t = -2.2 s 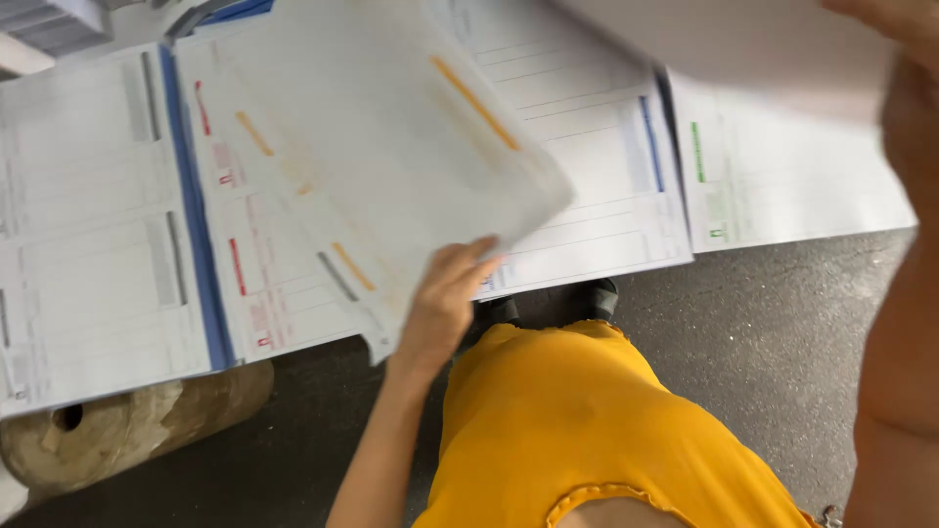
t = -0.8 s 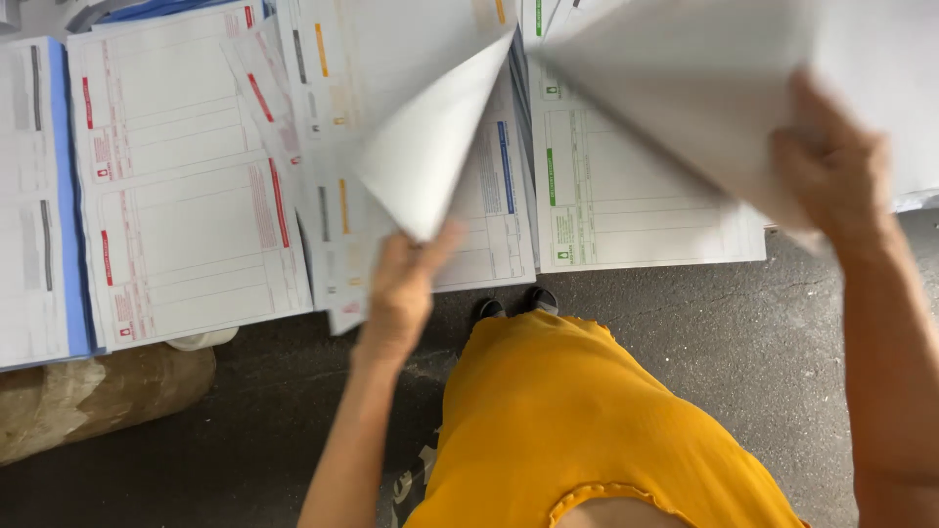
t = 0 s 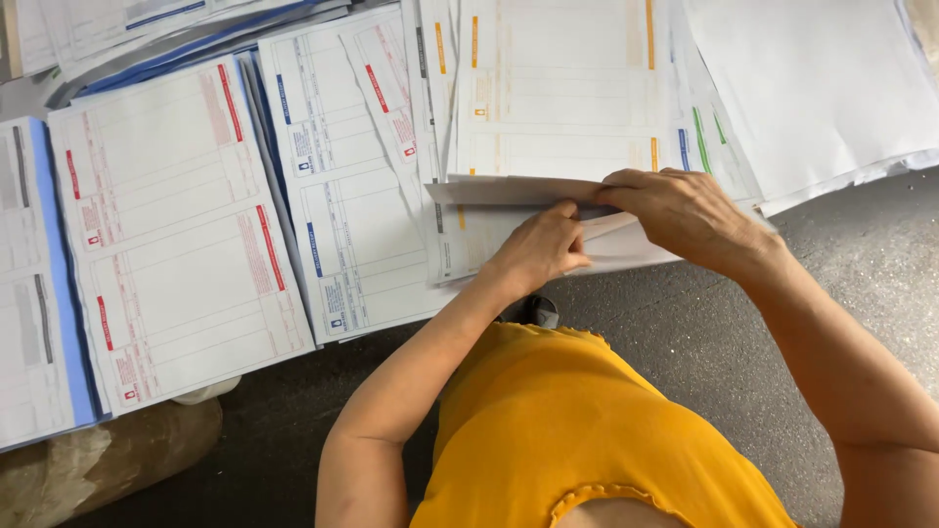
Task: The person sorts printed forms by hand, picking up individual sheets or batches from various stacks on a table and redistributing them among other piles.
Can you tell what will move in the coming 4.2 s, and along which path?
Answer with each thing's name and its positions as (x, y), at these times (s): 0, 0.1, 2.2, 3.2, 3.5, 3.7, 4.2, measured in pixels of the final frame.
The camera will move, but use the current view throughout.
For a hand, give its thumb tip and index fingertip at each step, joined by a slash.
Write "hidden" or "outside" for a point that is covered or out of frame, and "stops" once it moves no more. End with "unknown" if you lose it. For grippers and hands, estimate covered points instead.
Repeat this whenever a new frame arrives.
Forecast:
batch of printed forms: (572, 110) (575, 100) (548, 108) (510, 167) (522, 63) (545, 96) (535, 51)
left hand: (583, 256)/(569, 255) (591, 261)/(570, 261) (312, 161)/(285, 119) (342, 191)/(324, 163) (285, 176)/(259, 133) (327, 177)/(297, 150) (296, 149)/(260, 136)
right hand: (629, 203)/(601, 199) (628, 204)/(605, 201) (740, 49)/(768, 8) (649, 158)/(665, 100) (729, 137)/(841, 87) (728, 146)/(798, 105) (728, 111)/(781, 72)

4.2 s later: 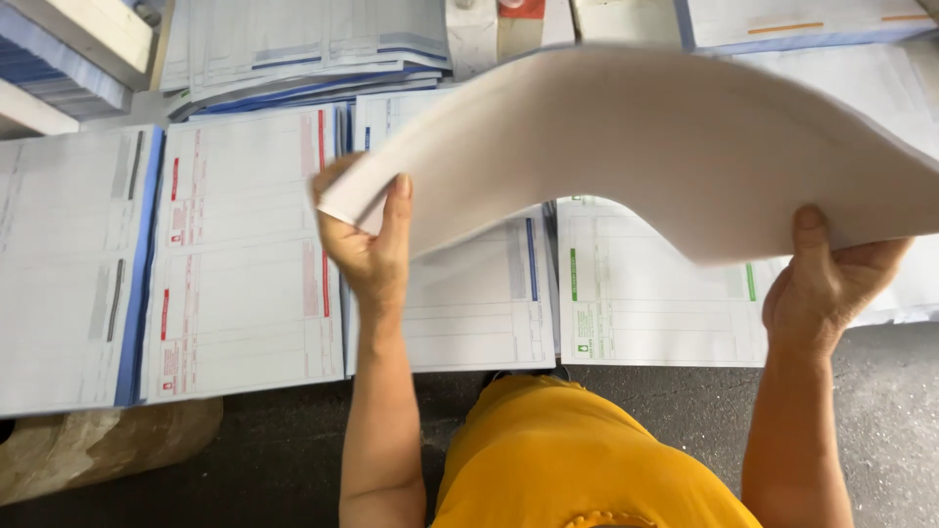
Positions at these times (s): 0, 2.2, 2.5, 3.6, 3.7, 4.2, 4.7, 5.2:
left hand: (408, 184)/(382, 169) outside (437, 428)/(457, 401) (312, 326)/(327, 298) (320, 329)/(329, 301) (353, 323)/(356, 302) (190, 399)/(181, 386) outside
right hand: (793, 216)/(846, 191) (526, 107)/(519, 90) outside (516, 4)/outside (490, 39)/(493, 35) (375, 308)/(398, 300) (209, 388)/(213, 395) outside

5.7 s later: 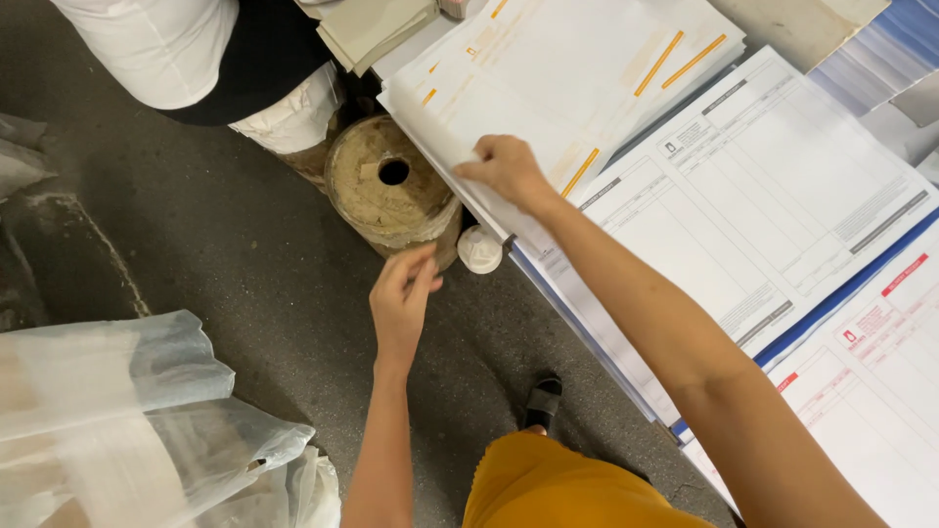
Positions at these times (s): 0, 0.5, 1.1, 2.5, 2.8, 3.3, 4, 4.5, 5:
batch of orange-marked forms: (550, 95) (632, 133) (721, 240) (894, 450) (905, 460) (895, 465) outside outside outside
batch of orange-marked forms: hidden (461, 99) (521, 93) (660, 204) (687, 200) (716, 238) (857, 438) (912, 484) (938, 498)
left hand: (427, 264)/(432, 245) (443, 169)/(465, 168) (430, 179)/(430, 174) (588, 347)/(604, 340) (590, 332)/(593, 321) (618, 292)/(602, 287) outside outside outside
right hand: (462, 168)/(476, 169) (561, 215)/(531, 196) (593, 339)/(594, 329) outside outside outside outside outside outside

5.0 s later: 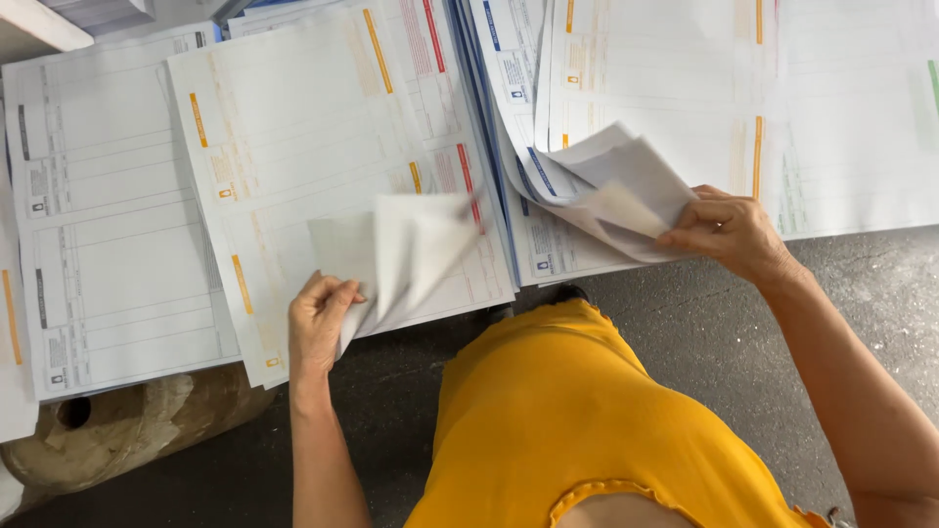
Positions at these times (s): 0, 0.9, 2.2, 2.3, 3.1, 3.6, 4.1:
batch of orange-marked forms: (653, 117) (836, 97) (782, 105) (777, 104) (766, 98) (802, 94) outside
batch of orange-marked forms: (315, 183) (249, 187) (294, 196) (279, 198) (322, 181) (426, 164) (482, 139)
left hand: (355, 286)/(357, 304) (281, 330)/(274, 321) (264, 274)/(270, 278) (245, 272)/(233, 266) (424, 264)/(446, 247) (533, 271)/(531, 264) (557, 237)/(600, 210)
right hand: (663, 241)/(673, 236) (769, 257)/(761, 222) (840, 201)/(848, 203) (835, 196)/(843, 192) (811, 174)/(821, 166) (833, 163)/(839, 163) outside

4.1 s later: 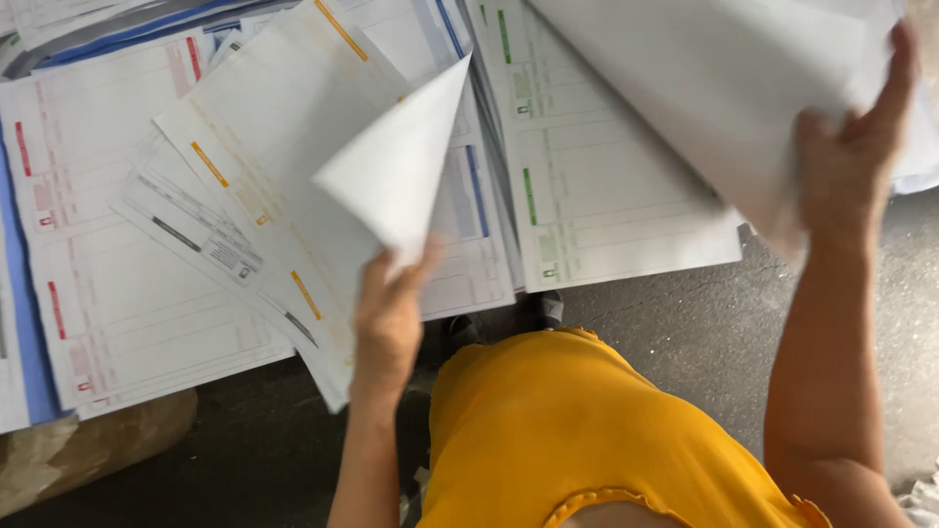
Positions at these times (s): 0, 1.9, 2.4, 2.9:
batch of orange-marked forms: (734, 88) hidden outside outside
left hand: (412, 276)/(439, 252) (371, 7)/outside outside (511, 7)/outside

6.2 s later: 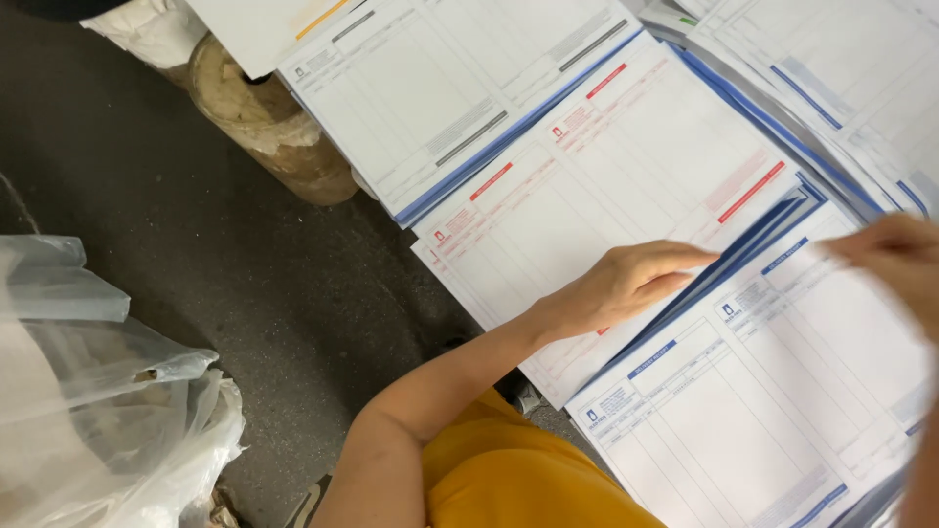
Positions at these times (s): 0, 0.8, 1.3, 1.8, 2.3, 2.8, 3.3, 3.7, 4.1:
batch of orange-marked forms: (271, 22) (271, 22) outside (338, 10) (404, 59) (448, 112) (469, 111) (571, 244) (582, 293)
orange-marked form sheet: hidden hidden hidden outside outside outside outside (359, 44) (425, 66)
left hand: (685, 285)/(713, 262) (215, 152)/(223, 180) (172, 104)/(182, 91) (257, 49)/(262, 45) (242, 42)/(253, 37) (246, 9)/(238, 7) outside (360, 164)/(369, 162) (365, 173)/(374, 173)
right hand: (785, 253)/(810, 260) (261, 77)/(264, 43) (263, 49)/(272, 51) unknown

